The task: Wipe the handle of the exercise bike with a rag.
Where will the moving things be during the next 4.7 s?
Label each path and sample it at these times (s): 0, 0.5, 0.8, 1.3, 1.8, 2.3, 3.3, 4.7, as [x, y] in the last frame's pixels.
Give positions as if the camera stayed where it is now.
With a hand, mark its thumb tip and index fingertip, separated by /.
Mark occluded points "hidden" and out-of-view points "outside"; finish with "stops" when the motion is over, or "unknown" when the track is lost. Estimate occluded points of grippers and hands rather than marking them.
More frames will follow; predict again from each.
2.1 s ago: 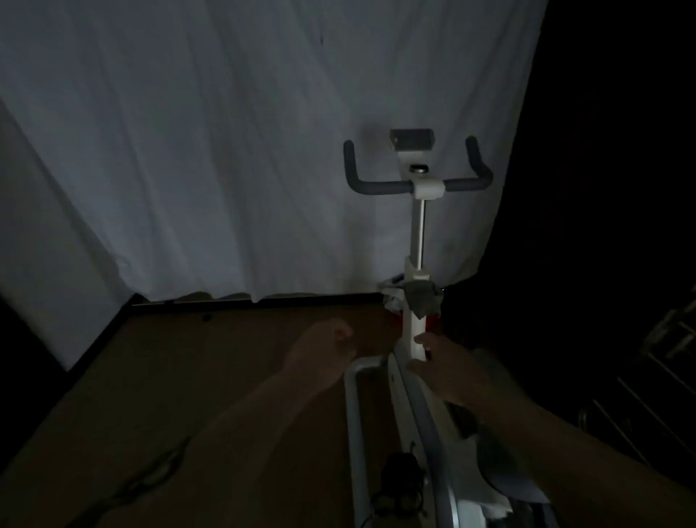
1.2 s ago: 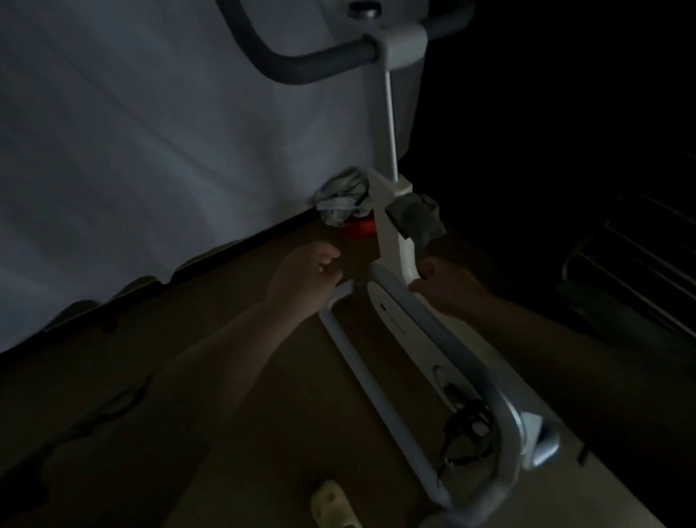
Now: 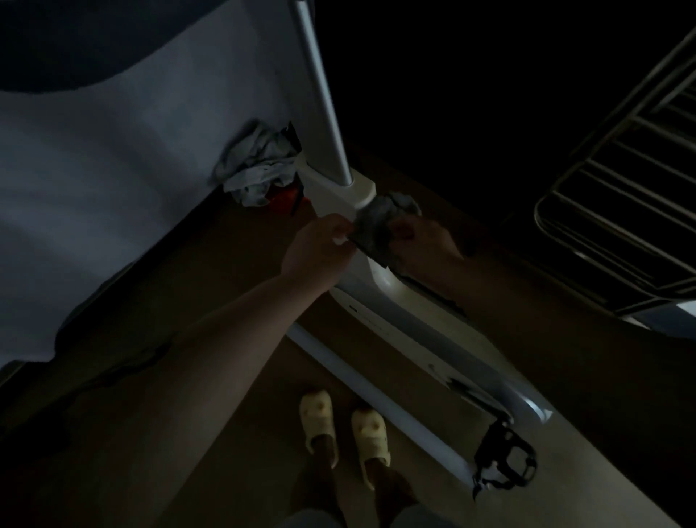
small grey rag: [381, 226] [391, 229] [386, 228] [372, 204] [303, 36] outside outside outside
left hand: [351, 232]/[353, 238] [365, 230]/[366, 226] [354, 238]/[358, 226] [336, 204]/[343, 198] [215, 48]/outside outside outside outside
right hand: [390, 239]/[385, 223] [395, 233]/[405, 238] [404, 229]/[417, 217] [361, 167]/[388, 168] outside outside outside outside

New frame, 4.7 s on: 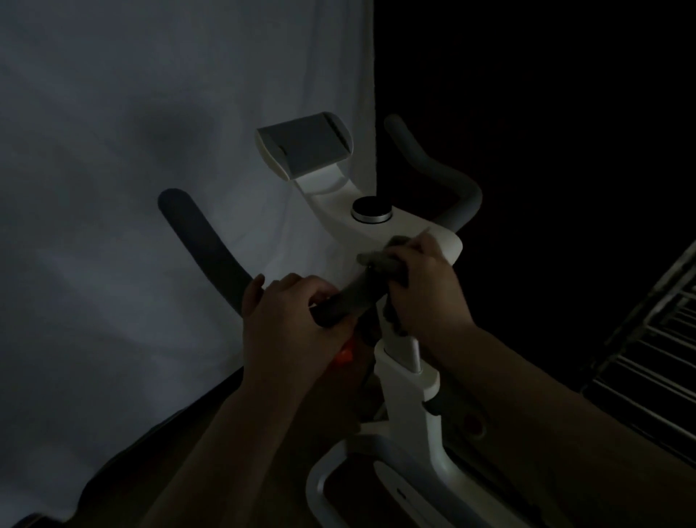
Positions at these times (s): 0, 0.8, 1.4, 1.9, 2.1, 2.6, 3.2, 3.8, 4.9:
small grey rag: [387, 268] [381, 281] [389, 283] [377, 283] [380, 276] [383, 276] [386, 270] [374, 266] [383, 284]
left hand: [359, 306]/[339, 297] [354, 299]/[340, 300] [352, 307]/[339, 301] [355, 309]/[340, 301] [354, 311]/[339, 301] [357, 309]/[341, 296] [342, 294]/[333, 297] [345, 298]/[335, 295] [347, 317]/[340, 304]
right hand: [390, 271]/[380, 250] [384, 290]/[388, 261] [398, 285]/[389, 268] [384, 283]/[367, 264] [391, 276]/[375, 255] [390, 285]/[388, 259] [391, 275]/[384, 255] [378, 263]/[368, 249] [387, 282]/[394, 266]

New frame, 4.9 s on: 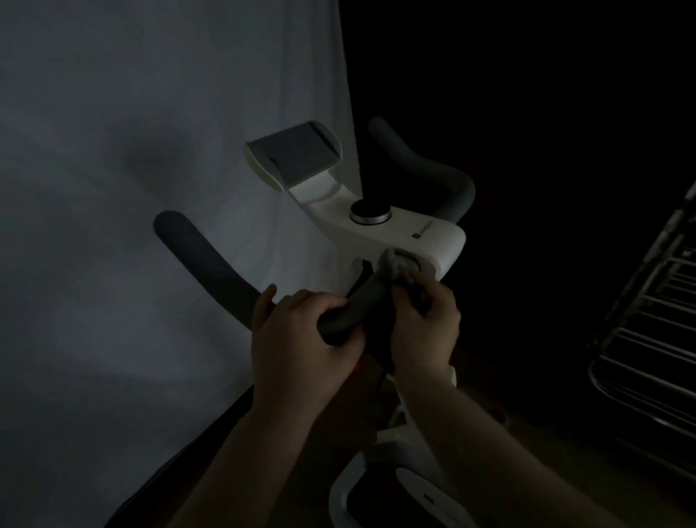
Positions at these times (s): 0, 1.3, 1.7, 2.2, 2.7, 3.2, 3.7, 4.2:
small grey rag: [396, 283] [407, 280] [404, 287] [381, 265] [377, 276] [335, 312] [338, 320] [386, 304]
left hand: [366, 321]/[356, 308] [366, 321]/[350, 311] [364, 324]/[348, 310] [347, 331]/[326, 313] [346, 326]/[330, 318] [326, 338]/[296, 315] [315, 337]/[292, 317] [320, 341]/[309, 321]
right hand: [399, 281]/[404, 263] [407, 278]/[416, 259] [398, 293]/[404, 279] [367, 255]/[365, 257] [371, 271]/[364, 266] [323, 300]/[313, 298] [336, 305]/[313, 302] [384, 306]/[393, 288]

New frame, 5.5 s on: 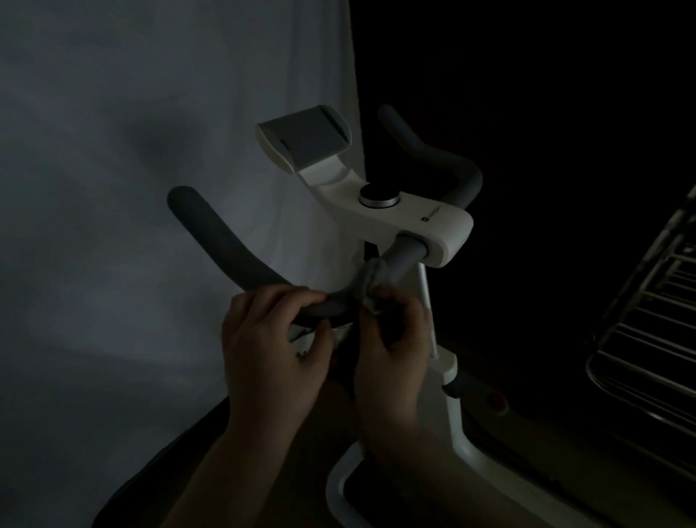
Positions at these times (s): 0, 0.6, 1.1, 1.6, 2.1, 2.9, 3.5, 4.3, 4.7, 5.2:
small grey rag: [373, 294] [397, 246] [370, 275] [351, 291] [408, 288] [381, 256] [377, 270] [342, 286] [338, 307] [327, 308]
left hand: [329, 318]/[322, 294] [341, 309]/[323, 298] [338, 313]/[320, 300] [329, 316]/[320, 296] [331, 319]/[321, 299] [333, 308]/[318, 300] [331, 320]/[307, 297] [301, 334]/[287, 302] [305, 328]/[287, 301] [296, 328]/[286, 302]
right hand: [366, 305]/[374, 289] [405, 244]/[394, 233] [373, 268]/[355, 253] [358, 289]/[337, 269] [398, 286]/[405, 270] [369, 273]/[362, 255] [372, 273]/[364, 259] [315, 294]/[301, 291] [328, 325]/[300, 294] [320, 315]/[315, 293]

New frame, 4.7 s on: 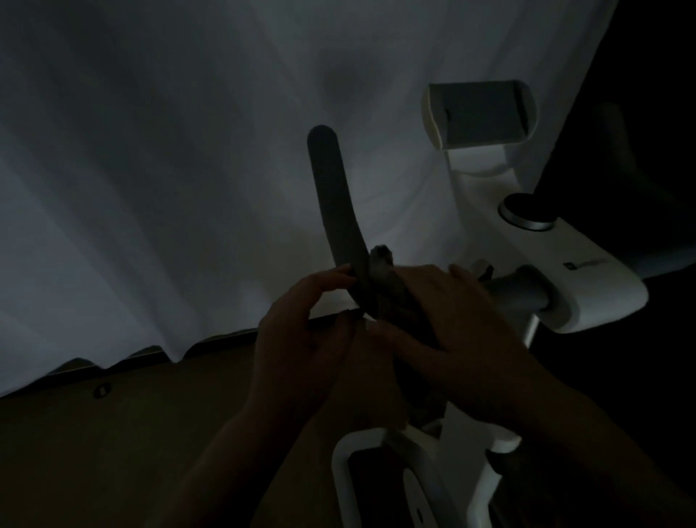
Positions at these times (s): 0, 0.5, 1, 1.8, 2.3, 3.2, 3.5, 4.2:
small grey rag: [398, 309] [390, 303] [507, 325] [423, 330] [439, 326] [496, 272] [482, 273] [407, 296]
left hand: [355, 310]/[353, 276] [346, 306]/[351, 276] [349, 309]/[367, 280] [388, 312]/[414, 295] [391, 329]/[409, 296] [450, 301]/[446, 296] [438, 300]/[414, 294] [358, 289]/[352, 254]
right hand: [373, 322]/[372, 275] [377, 307]/[388, 281] [502, 324]/[513, 307] [452, 313]/[456, 303] [470, 309]/[469, 296] [493, 283]/[511, 258] [486, 280]/[471, 259] [412, 316]/[412, 286]

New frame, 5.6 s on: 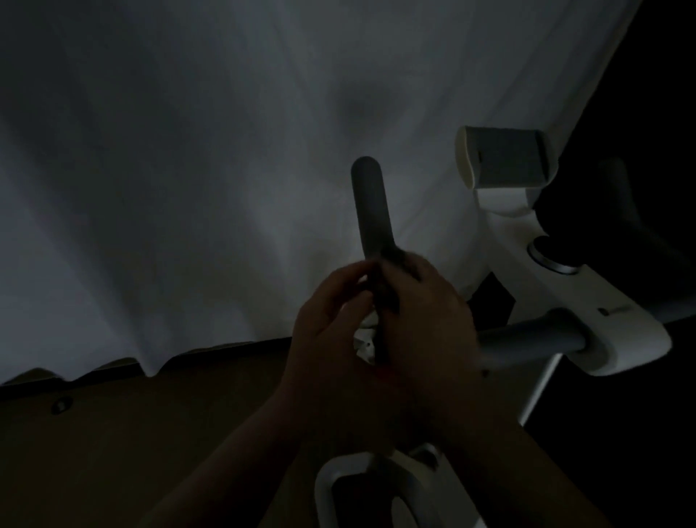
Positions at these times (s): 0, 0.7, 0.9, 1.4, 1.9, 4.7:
small grey rag: [391, 278] [500, 314] [450, 323] [434, 319] [530, 346] [376, 163]
left hand: [365, 291]/[382, 264] [385, 307]/[404, 283] [394, 300]/[415, 281] [400, 313]/[417, 287] [435, 344]/[455, 327] [340, 182]/[350, 167]
right hand: [377, 283]/[372, 251] [482, 308]/[486, 291] [434, 303]/[436, 302] [410, 342]/[430, 311] [506, 362]/[537, 339] [369, 169]/[366, 175]

